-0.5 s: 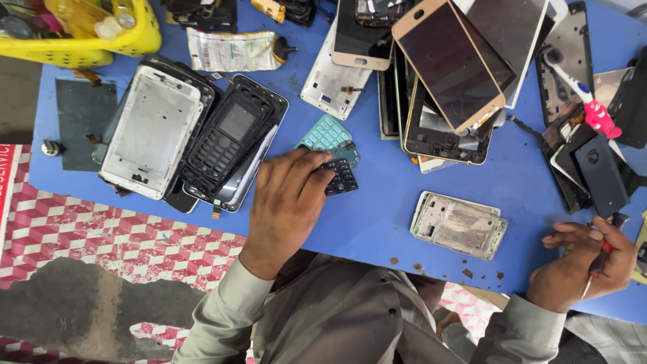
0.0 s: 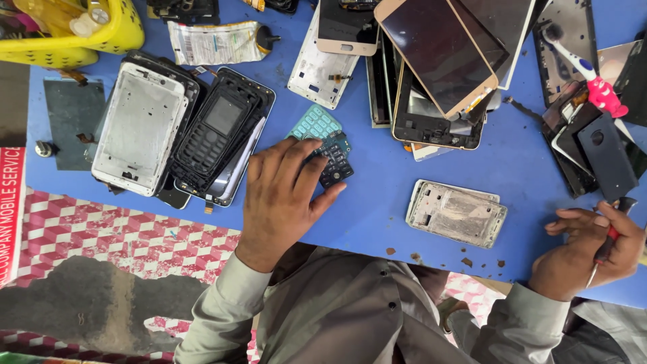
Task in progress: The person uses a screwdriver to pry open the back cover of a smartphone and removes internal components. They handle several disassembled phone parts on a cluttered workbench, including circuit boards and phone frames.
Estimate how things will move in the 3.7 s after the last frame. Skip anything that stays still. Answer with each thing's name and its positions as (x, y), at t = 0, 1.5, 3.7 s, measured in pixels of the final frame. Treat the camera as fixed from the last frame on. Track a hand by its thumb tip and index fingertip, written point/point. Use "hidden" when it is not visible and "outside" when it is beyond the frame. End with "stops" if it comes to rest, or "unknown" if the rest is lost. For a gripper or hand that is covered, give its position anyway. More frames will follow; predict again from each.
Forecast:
black phone keypad: (333, 167) (139, 120) (140, 123)
left hand: (341, 184)/(321, 159) (166, 127)/(90, 88) outside/(463, 357)
right hand: (601, 221)/(594, 213) (609, 215)/(601, 200) (572, 214)/(571, 207)

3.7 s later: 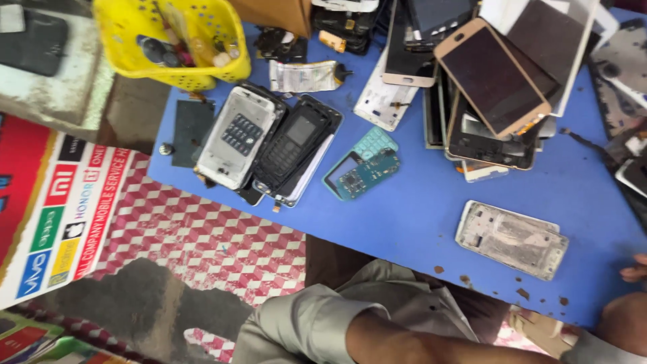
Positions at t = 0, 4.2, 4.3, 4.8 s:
blue-green circuit board: (368, 173) (368, 173) (368, 173) (381, 168)
left hand: outside outside outside/(495, 363) (378, 197)/(366, 170)

